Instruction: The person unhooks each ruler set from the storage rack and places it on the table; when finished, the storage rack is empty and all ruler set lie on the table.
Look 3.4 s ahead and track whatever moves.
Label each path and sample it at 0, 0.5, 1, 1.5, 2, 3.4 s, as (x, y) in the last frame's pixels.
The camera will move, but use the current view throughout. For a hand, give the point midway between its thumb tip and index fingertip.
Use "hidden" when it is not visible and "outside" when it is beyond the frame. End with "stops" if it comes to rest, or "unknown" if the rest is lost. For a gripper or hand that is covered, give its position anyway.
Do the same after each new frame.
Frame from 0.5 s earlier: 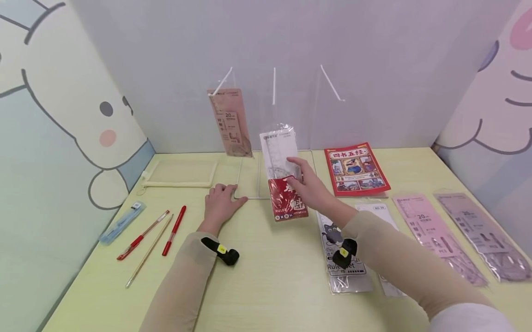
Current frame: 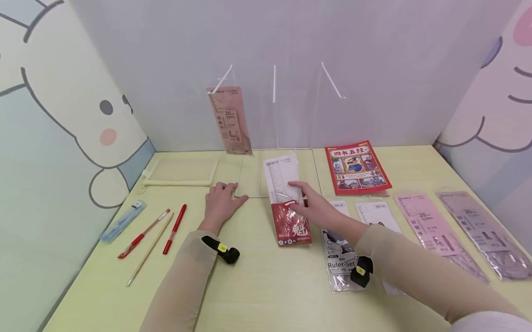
red and white ruler set: (287, 200) (291, 224) (293, 238) stops
pink ruler set: (230, 121) (230, 121) (230, 121) (230, 121) (230, 121) (243, 120)
right hand: (290, 194) (293, 217) (295, 233) (293, 225) (270, 173) (244, 124)

